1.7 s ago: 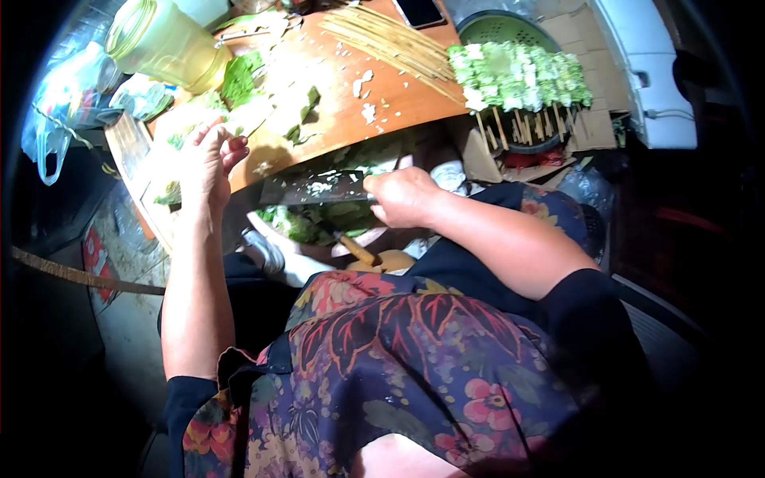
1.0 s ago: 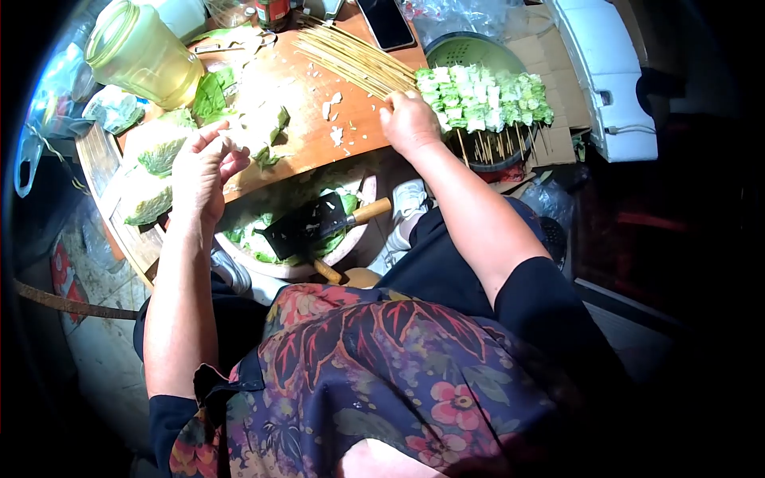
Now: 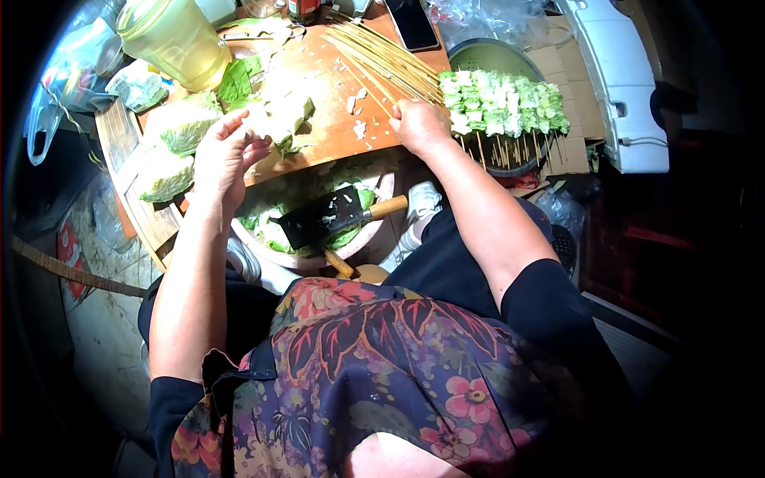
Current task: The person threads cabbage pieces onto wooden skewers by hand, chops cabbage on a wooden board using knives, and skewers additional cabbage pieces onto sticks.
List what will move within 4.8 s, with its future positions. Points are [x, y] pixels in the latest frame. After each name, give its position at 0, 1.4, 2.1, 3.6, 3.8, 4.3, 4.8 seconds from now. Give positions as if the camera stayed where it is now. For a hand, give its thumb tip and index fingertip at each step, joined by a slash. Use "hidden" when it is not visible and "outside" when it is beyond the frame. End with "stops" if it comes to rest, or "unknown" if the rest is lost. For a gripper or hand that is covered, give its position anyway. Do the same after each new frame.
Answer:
wooden skewer: [368, 90] [290, 155] [287, 147] [320, 123] [322, 126] [289, 142] [283, 143]
wooden skewer: [372, 79] [397, 106] stops
pale cabbage piece: [259, 122] [235, 109] [263, 111] [330, 118] [330, 121] [309, 148] [303, 152]
pale cabbage piece: hidden hidden hidden [250, 118] [252, 116] [223, 106] [220, 101]
left hand: [253, 127]/[249, 113] [234, 116]/[223, 98] [260, 122]/[250, 104] [277, 138]/[269, 131] [281, 132]/[271, 128] [212, 106]/[214, 111] [220, 108]/[210, 95]
right hand: [394, 120]/[402, 115] [316, 175]/[327, 184] [302, 162]/[312, 178] [345, 128]/[339, 146] [344, 133]/[341, 153] [325, 165]/[328, 182] [319, 169]/[321, 186]

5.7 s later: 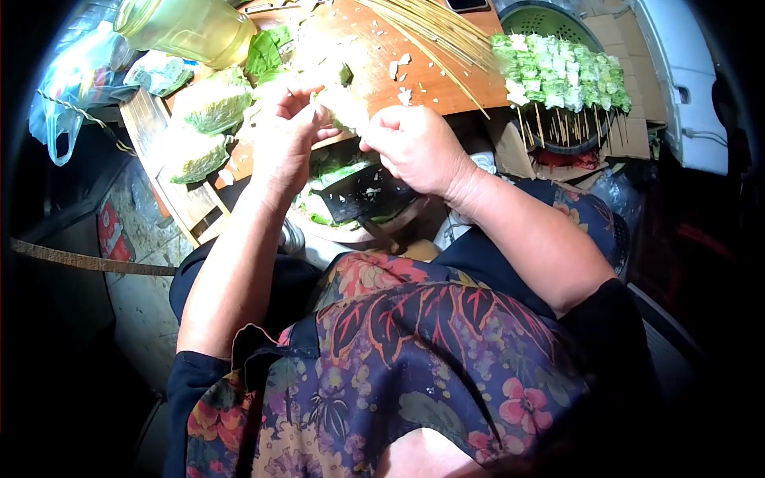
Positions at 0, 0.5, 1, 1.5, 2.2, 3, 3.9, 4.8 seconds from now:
wooden skewer: [344, 115] [369, 79] [369, 85] [334, 114] [347, 102] [381, 75] [377, 87] [353, 102]
pale cabbage piece: [354, 119] [378, 82] [380, 92] [356, 124] [365, 113] [397, 84] [395, 100] [374, 117]
pale cabbage piece: [332, 103] [362, 68] [363, 77] [329, 109] [346, 96] [379, 70] [377, 85] [355, 100]
pale cabbage piece: hidden hidden [307, 80] [270, 75] [321, 78] [360, 58] [359, 70] [338, 84]
pale cabbage piece: hidden hidden hidden hidden hidden hidden [314, 48] [294, 60]
left hand: [316, 104]/[317, 84] [311, 80]/[306, 78] [322, 88]/[313, 91] [263, 79]/[263, 80] [298, 85]/[299, 62] [307, 62]/[304, 59] [314, 60]/[313, 58] [291, 62]/[280, 52]
right hand: [365, 126]/[369, 148] [397, 95]/[391, 118] [398, 106]/[394, 129] [375, 141]/[378, 158] [380, 131]/[382, 147] [412, 102]/[409, 119] [411, 116]/[412, 133] [390, 133]/[395, 148]

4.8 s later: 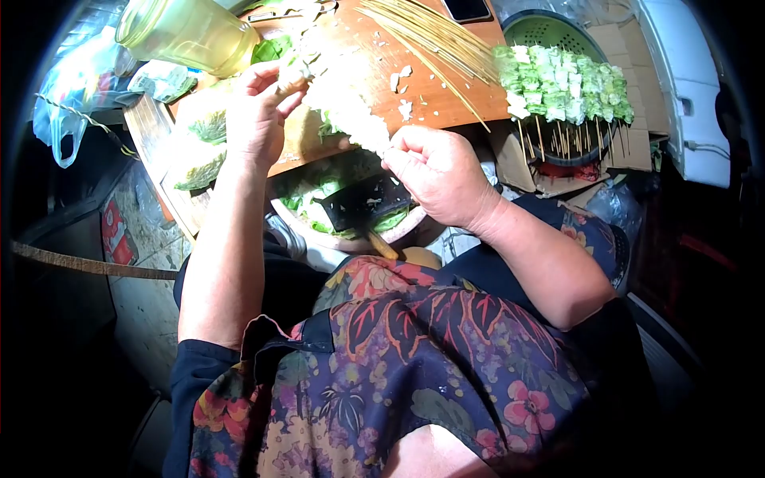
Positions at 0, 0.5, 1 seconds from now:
pale cabbage piece: [295, 74] [318, 84] [316, 91]
left hand: [292, 76]/[281, 65] [297, 82]/[302, 70] [288, 78]/[292, 77]

